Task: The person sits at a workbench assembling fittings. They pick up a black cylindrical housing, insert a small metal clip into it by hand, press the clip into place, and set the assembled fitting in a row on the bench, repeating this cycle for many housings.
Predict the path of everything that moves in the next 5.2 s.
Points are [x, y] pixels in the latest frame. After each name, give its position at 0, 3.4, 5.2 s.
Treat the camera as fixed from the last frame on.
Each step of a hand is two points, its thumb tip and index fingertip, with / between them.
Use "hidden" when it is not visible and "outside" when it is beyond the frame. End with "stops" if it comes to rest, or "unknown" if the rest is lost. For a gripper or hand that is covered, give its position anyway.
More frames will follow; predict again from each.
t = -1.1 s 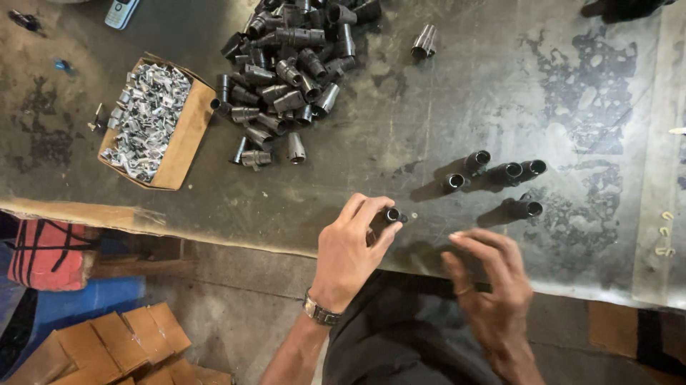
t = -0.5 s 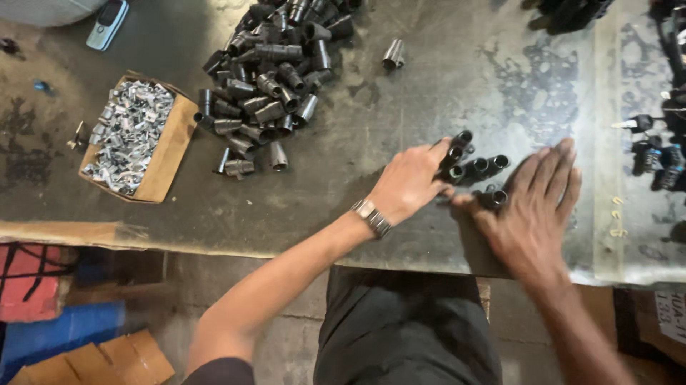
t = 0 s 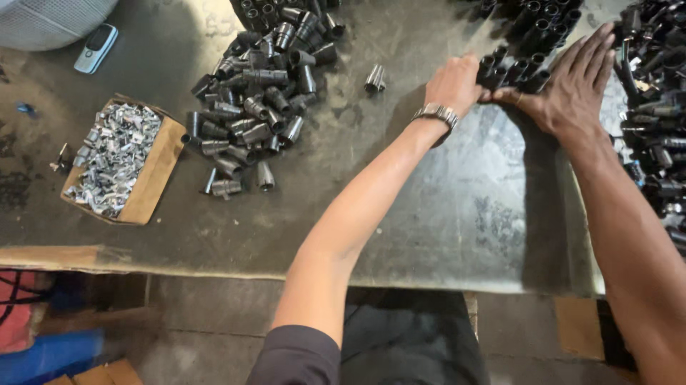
group of black fittings: [514, 73] [524, 32] [524, 32]
left hand: [491, 84]/[476, 62] [524, 80]/outside [396, 152]/[395, 97]
right hand: [491, 96]/[590, 31] outside outside

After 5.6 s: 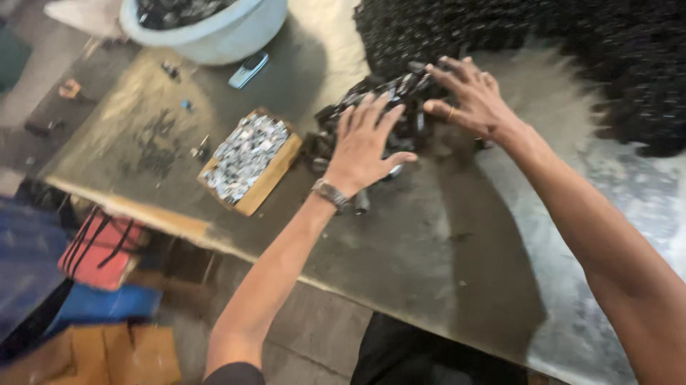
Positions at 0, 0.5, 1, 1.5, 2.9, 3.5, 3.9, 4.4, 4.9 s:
handful of metal clips: hidden hidden [250, 126] [260, 134] [243, 125] [421, 219] [407, 220] [402, 215] [402, 215]
left hand: [413, 157]/[395, 103] [279, 147]/[260, 121] [291, 142]/[267, 123] [291, 145]/[274, 134] [264, 118]/[266, 129] [435, 236]/[423, 202] [414, 249]/[411, 215] [436, 255]/[440, 237] [421, 262]/[425, 253]
right hand: [426, 109]/[426, 67] [426, 127]/[430, 95] [439, 146]/[433, 116] [451, 148]/[439, 116] [463, 174]/[454, 132] [460, 197]/[454, 167] [467, 243]/[460, 213] [460, 258]/[457, 228] [459, 271]/[455, 237]

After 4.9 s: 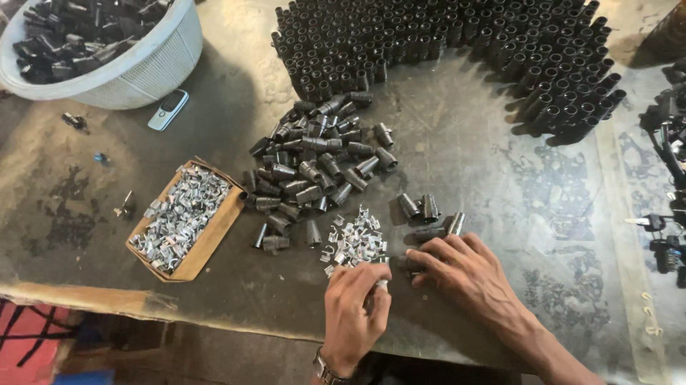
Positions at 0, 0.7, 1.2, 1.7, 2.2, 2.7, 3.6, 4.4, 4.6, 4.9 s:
black cylindrical housing: [415, 264] [443, 295] [451, 300] [445, 310] [446, 309] [515, 245] hidden [512, 235] stops
black cylindrical housing: [456, 225] [456, 225] [456, 225] [456, 225] [456, 225] [456, 225] [463, 261] [431, 316] stops
small metal clip: [382, 283] [397, 295] [422, 304] [435, 307] [439, 308] hidden hidden hidden hidden hidden
small metal clip: hidden hidden hidden hidden hidden hidden [406, 299] [416, 312] [421, 314] [422, 314]
left hand: [384, 285]/[386, 276] [404, 305]/[396, 284] [430, 314]/[418, 291] [441, 318]/[432, 298] [449, 320]/[440, 298] [407, 290]/[403, 262] [412, 302]/[406, 286] [419, 323]/[411, 301] [426, 324]/[419, 304] [428, 326]/[422, 305]
right hand: [422, 284]/[411, 251] [441, 311]/[438, 282] [454, 312]/[445, 289] [452, 323]/[446, 301] [453, 324]/[452, 298] [500, 260]/[510, 235] [478, 280]/[474, 253] [436, 326]/[431, 304] stops

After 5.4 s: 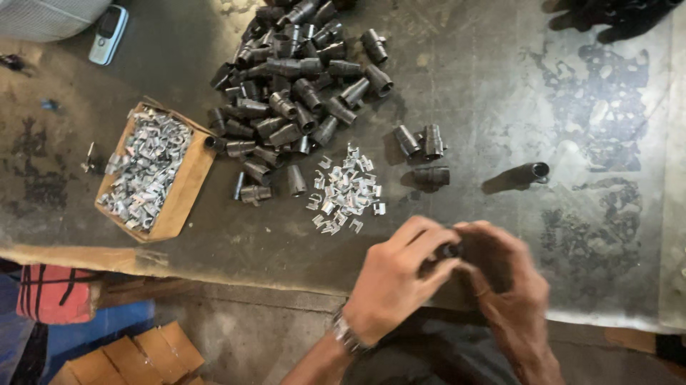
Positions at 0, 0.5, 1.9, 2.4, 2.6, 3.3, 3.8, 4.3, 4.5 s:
black cylindrical housing: [447, 251] [508, 191] stops
black cylindrical housing: [432, 175] [432, 175] [427, 243] [425, 248] [425, 251] [422, 260] [429, 256] [435, 257] [444, 253]
left hand: [456, 260]/[453, 237] [402, 216]/[396, 197] [401, 251]/[409, 241] [412, 255]/[408, 246] [401, 250]/[401, 238] [420, 274]/[413, 252] [429, 269]/[426, 244] [433, 275]/[430, 234] [446, 265]/[444, 245]
right hand: [468, 265]/[484, 230] [449, 244]/[450, 217] [434, 251]/[434, 226] [439, 249]/[439, 225] [433, 259]/[436, 231] [430, 269]/[432, 246] [440, 265]/[455, 241] [441, 266]/[467, 243] [453, 271]/[485, 237]

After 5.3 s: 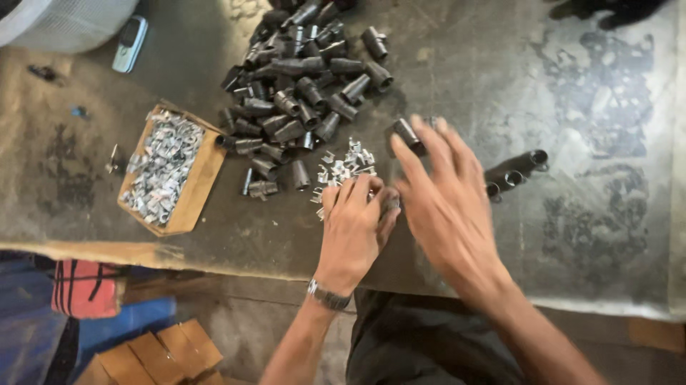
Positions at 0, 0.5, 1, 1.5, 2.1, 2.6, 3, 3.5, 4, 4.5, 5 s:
black cylindrical housing: [406, 134] [396, 213] [423, 259] [421, 264] [420, 263] [550, 229] [540, 219] stops
black cylindrical housing: [423, 162] [417, 180] [416, 194] [416, 194] [416, 194] [416, 194] [416, 194] [445, 259] [425, 272] [424, 270] [430, 264]
small metal clip: hidden [365, 236] [365, 247] [390, 262] [411, 268] hidden hidden hidden hidden hidden hidden
small metal clip: hidden hidden [398, 227] [398, 227] [398, 227] [398, 227] [399, 239] [391, 248] [413, 275] [416, 272] hidden
left hand: [394, 212]/[393, 195] [372, 244]/[361, 222] [380, 249]/[378, 239] [398, 269]/[394, 242] [421, 276]/[411, 250] [386, 237]/[377, 212] [403, 249]/[397, 233] [396, 266]/[386, 249] [416, 286]/[405, 264] [421, 284]/[409, 265] [435, 281]/[426, 251]
right hand: [406, 189]/[404, 146] [405, 226]/[391, 200] [414, 277]/[421, 242] [416, 276]/[424, 247] [426, 273]/[432, 250] [519, 238]/[552, 224] [429, 240]/[432, 208] [427, 258]/[454, 240] [427, 281]/[425, 249] [429, 282]/[429, 251] [436, 276]/[443, 245]

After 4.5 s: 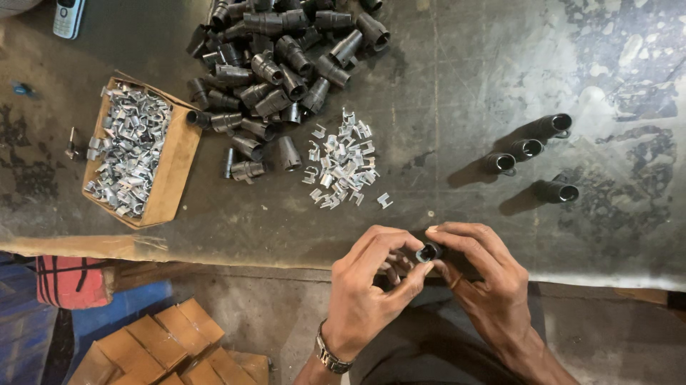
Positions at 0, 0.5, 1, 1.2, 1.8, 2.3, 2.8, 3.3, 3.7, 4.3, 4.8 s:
black cylindrical housing: [430, 252] [437, 246] [487, 183] stops
black cylindrical housing: hidden hidden hidden hidden hidden hidden [414, 217] [432, 260] [430, 265] [440, 256] [454, 232]
bunch of black housings: hidden hidden [346, 48] [346, 48] [350, 68] [389, 153] [400, 157] stops
small metal clip: [385, 200] [385, 200] [385, 200] [380, 208] [365, 230] [358, 231] [377, 246] [400, 263] [407, 271] [430, 263] hidden
left hand: [427, 266]/[414, 247] [442, 263]/[432, 231] [451, 206]/[441, 173] [387, 217]/[383, 200] [373, 233]/[368, 225] [364, 236]/[358, 226] [355, 234]/[348, 218] [411, 274]/[393, 250] [419, 280]/[407, 257] [441, 273]/[433, 245] [458, 245]/[450, 219]
right hand: [433, 262]/[433, 230] [440, 255]/[449, 223] [464, 258]/[481, 254] [397, 224]/[391, 200] [314, 119]/[317, 67] [377, 189]/[371, 156] [407, 233]/[419, 194] [433, 275]/[441, 248] [444, 273]/[445, 254] [458, 266]/[461, 252] [489, 257]/[521, 242]

